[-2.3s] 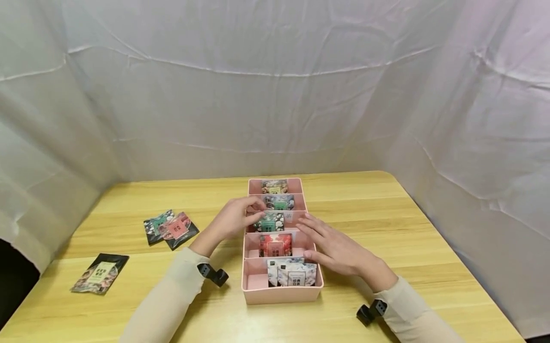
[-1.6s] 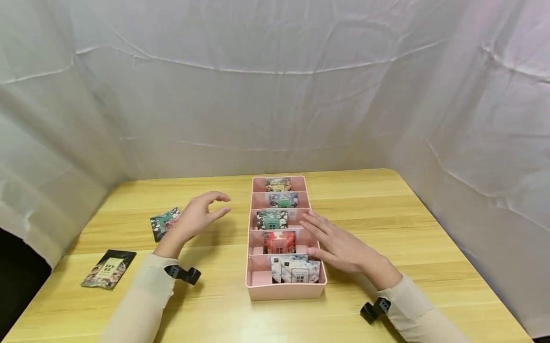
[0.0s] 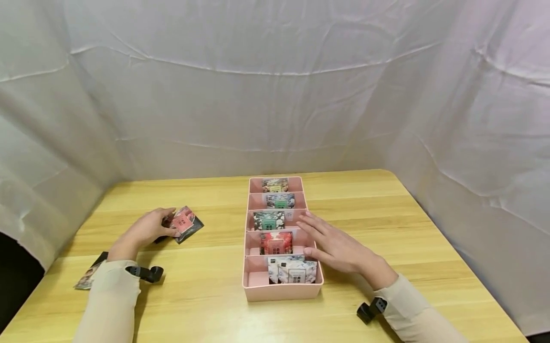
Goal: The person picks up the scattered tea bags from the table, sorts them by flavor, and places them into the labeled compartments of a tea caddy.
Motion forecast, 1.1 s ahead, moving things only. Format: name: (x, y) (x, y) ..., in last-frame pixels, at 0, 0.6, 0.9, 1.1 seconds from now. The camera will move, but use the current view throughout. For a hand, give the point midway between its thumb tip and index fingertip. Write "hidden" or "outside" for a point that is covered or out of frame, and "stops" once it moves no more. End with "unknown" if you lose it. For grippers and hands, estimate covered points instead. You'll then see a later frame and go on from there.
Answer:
red and black tea bag: (184, 224) (184, 214) (190, 210) (198, 206)
left hand: (181, 219) (182, 206) (188, 200) (194, 197)

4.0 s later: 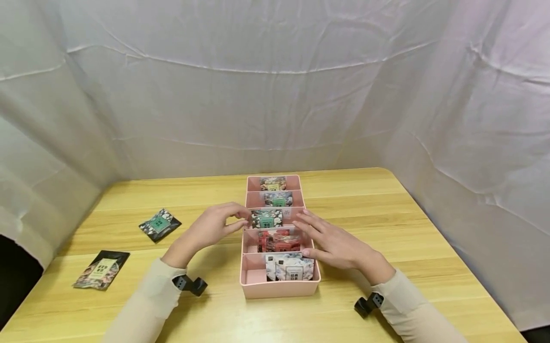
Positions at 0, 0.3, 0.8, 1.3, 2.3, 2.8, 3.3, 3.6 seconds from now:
green floral tea bag: (160, 224) (160, 224) (160, 224) (164, 224) (162, 224) (168, 219) (174, 209) (187, 206)
left hand: (250, 219) (228, 216) (198, 214) (174, 215) (162, 218) (166, 212) (173, 198) (186, 194)

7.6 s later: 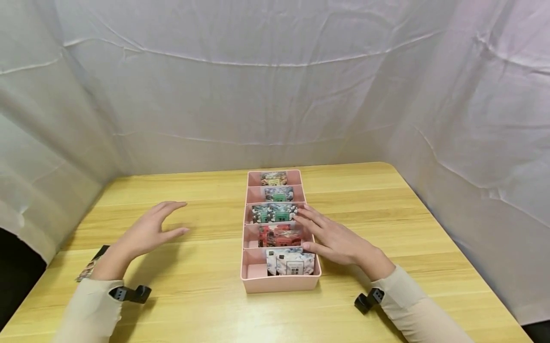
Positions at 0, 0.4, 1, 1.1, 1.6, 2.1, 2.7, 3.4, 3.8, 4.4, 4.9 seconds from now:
yellow and black tea bag: (93, 264) (93, 264) (93, 264) (109, 263) (111, 262) (121, 255) (146, 236) (175, 227) (176, 227) (186, 207) (213, 180)
left hand: (189, 217) (155, 227) (120, 250) (118, 252) (120, 252) (126, 240) (147, 218) (178, 216) (176, 220) (185, 199) (209, 176)

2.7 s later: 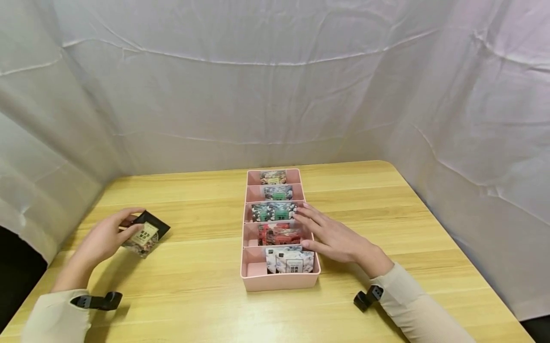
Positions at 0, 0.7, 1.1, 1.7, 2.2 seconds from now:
yellow and black tea bag: (145, 233) (174, 225) (175, 225) (185, 205) (212, 178)
left hand: (147, 217) (177, 215) (176, 220) (185, 199) (209, 175)

